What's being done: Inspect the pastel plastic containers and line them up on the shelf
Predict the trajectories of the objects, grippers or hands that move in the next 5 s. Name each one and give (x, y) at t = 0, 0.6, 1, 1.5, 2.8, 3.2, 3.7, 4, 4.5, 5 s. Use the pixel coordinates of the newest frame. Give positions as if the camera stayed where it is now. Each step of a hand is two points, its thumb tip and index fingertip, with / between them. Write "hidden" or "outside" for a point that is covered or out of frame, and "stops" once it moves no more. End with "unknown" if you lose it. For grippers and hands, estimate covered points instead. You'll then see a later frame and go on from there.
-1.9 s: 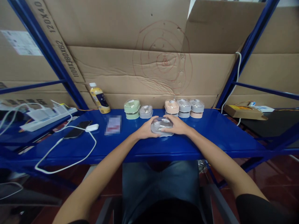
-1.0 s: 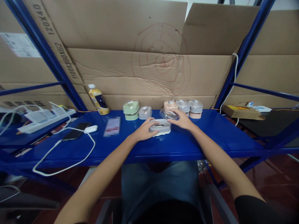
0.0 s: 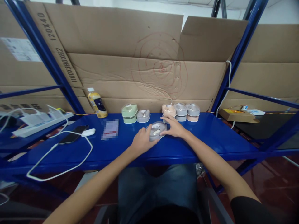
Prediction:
grey plastic container with clear lid: (157, 131) (157, 115) stops
grey plastic container with clear lid: (143, 116) (143, 116) (143, 114) (151, 130) (161, 132) stops
left hand: (158, 139)/(152, 124) (158, 120)/(156, 113) (151, 122)/(149, 114) (156, 138)/(151, 127) (159, 138)/(159, 126) (162, 142)/(158, 123) (163, 143)/(160, 126) stops
right hand: (160, 137)/(159, 119) (203, 106)/(203, 107) (200, 108)/(199, 109) (175, 114)/(176, 111) (168, 126)/(168, 115) (161, 141)/(157, 125) stops

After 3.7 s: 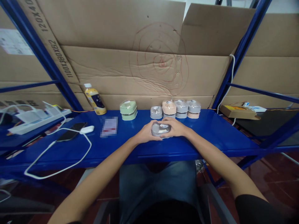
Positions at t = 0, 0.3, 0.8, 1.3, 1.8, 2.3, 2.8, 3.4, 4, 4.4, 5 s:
grey plastic container with clear lid: (161, 129) (161, 129) (161, 130) (161, 130) (140, 124) (143, 113) stops
green plastic container with clear lid: (128, 107) (128, 107) (128, 107) (128, 107) (128, 107) (128, 106) (129, 101) (162, 128) (146, 110) (161, 128) (161, 129)
left hand: (163, 140)/(160, 123) (163, 140)/(161, 124) (162, 140)/(160, 124) (162, 139)/(160, 124) (143, 130)/(132, 122) (137, 110)/(134, 106) (135, 107)/(121, 98) (161, 140)/(159, 118) (145, 116)/(145, 113) (160, 138)/(159, 120) (163, 138)/(160, 119)
right hand: (161, 138)/(156, 123) (162, 138)/(156, 123) (161, 138)/(155, 124) (161, 138)/(155, 124) (161, 129)/(160, 119) (162, 129)/(161, 121) (163, 125)/(163, 119) (160, 134)/(158, 119) (174, 115)/(174, 106) (164, 133)/(160, 116) (161, 138)/(155, 123)

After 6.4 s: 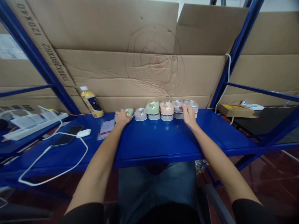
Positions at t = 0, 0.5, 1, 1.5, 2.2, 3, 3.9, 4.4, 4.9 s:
grey plastic container with clear lid: (154, 116) (154, 116) (154, 116) (154, 116) (154, 116) (154, 116) (154, 116) (153, 117) (144, 117)
grey plastic container with clear lid: (141, 114) (141, 114) (141, 114) (141, 114) (141, 114) (141, 114) (141, 114) (141, 117) (132, 118)
green plastic container with clear lid: (153, 108) (153, 108) (153, 108) (153, 108) (153, 108) (153, 108) (153, 108) (152, 107) (142, 108)
green plastic container with clear lid: (127, 114) (158, 127) (158, 131) (144, 112) (159, 129) (160, 131) (139, 107) (139, 108) (130, 109)
peach plastic container with clear lid: (167, 108) (167, 108) (167, 108) (167, 108) (167, 108) (167, 108) (167, 108) (165, 108) (156, 108)
grey plastic container with clear lid: (167, 118) (167, 118) (167, 118) (167, 118) (167, 118) (167, 118) (167, 118) (165, 118) (157, 118)
grey plastic container with clear lid: (178, 106) (178, 106) (178, 106) (178, 106) (178, 106) (178, 106) (178, 106) (178, 107) (169, 107)
grey plastic container with clear lid: (178, 116) (178, 116) (178, 116) (178, 116) (178, 116) (178, 116) (178, 116) (178, 116) (169, 116)
grey plastic container with clear lid: (192, 106) (192, 106) (192, 106) (192, 106) (192, 106) (192, 106) (192, 106) (189, 106) (181, 106)
peach plastic container with clear lid: (196, 115) (196, 115) (196, 115) (196, 115) (196, 115) (196, 115) (196, 115) (189, 115) (180, 115)
left hand: (133, 117)/(123, 112) (155, 136)/(158, 120) (159, 139)/(158, 120) (146, 120)/(146, 116) (161, 139)/(156, 118) (162, 141)/(159, 120) (144, 108)/(133, 105) (134, 105)/(132, 105) (125, 106)/(122, 106)
right hand: (183, 104)/(178, 109) (161, 133)/(161, 112) (162, 126)/(162, 115) (175, 110)/(174, 105) (160, 136)/(156, 122) (160, 136)/(155, 124) unknown

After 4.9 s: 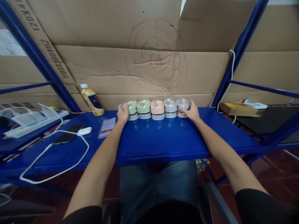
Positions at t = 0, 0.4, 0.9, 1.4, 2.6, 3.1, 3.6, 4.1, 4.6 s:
grey plastic container with clear lid: (183, 105) (183, 104) (162, 123) (159, 128) (162, 129) (161, 127) (195, 126) (194, 110) (194, 110)
left hand: (126, 104)/(122, 105) (128, 105)/(124, 104) (159, 131)/(159, 112) (163, 139)/(161, 116) (162, 135)/(163, 123) (164, 138)/(158, 115) (163, 134)/(159, 120) (162, 134)/(160, 123) (162, 135)/(161, 124)
right hand: (180, 108)/(189, 100) (181, 108)/(189, 100) (172, 130)/(165, 115) (160, 137)/(157, 119) (168, 126)/(165, 114) (162, 135)/(157, 121) (196, 130)/(194, 119) (195, 107)/(201, 107) (180, 121)/(181, 111)

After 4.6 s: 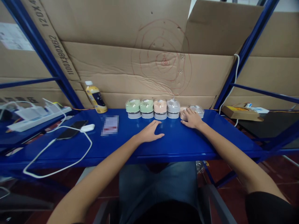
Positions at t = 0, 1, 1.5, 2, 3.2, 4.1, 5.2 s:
grey plastic container with clear lid: (173, 106) (173, 106) (173, 106) (173, 106) (173, 106) (165, 129) (153, 117)
peach plastic container with clear lid: (185, 113) (165, 128) (161, 121) (165, 129) (184, 111) stops
left hand: (164, 135)/(163, 124) (164, 135)/(166, 129) (160, 127)/(161, 123) (166, 140)/(163, 117) (162, 131)/(162, 123) (162, 138)/(162, 118) (152, 120)/(151, 120)
right hand: (181, 122)/(183, 112) (173, 122)/(175, 112) (176, 118)/(177, 109) (164, 140)/(158, 124) (177, 108)/(183, 108) (173, 139)/(167, 121) (178, 113)/(179, 108)

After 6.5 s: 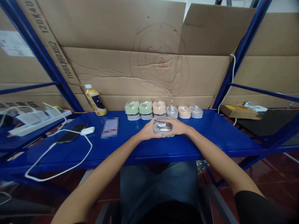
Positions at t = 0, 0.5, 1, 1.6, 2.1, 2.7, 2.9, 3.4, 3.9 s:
grey plastic container with clear lid: (163, 128) (195, 129) (196, 106) stops
grey plastic container with clear lid: (172, 112) (172, 112) (172, 112) (171, 113) (163, 130) (162, 127) (156, 116) (164, 128) (161, 130)
left hand: (163, 138)/(160, 118) (161, 133)/(159, 122) (161, 132)/(159, 123) (161, 133)/(160, 123) (162, 141)/(160, 119) (161, 131)/(162, 128) (154, 120)/(154, 119) (164, 139)/(159, 117) (164, 139)/(161, 119)
right hand: (164, 138)/(158, 121) (197, 136)/(195, 120) (191, 107)/(202, 104) (167, 123)/(168, 112) (164, 140)/(162, 122) (179, 121)/(178, 115) (180, 118)/(179, 114) (167, 136)/(162, 122) (165, 138)/(158, 124)

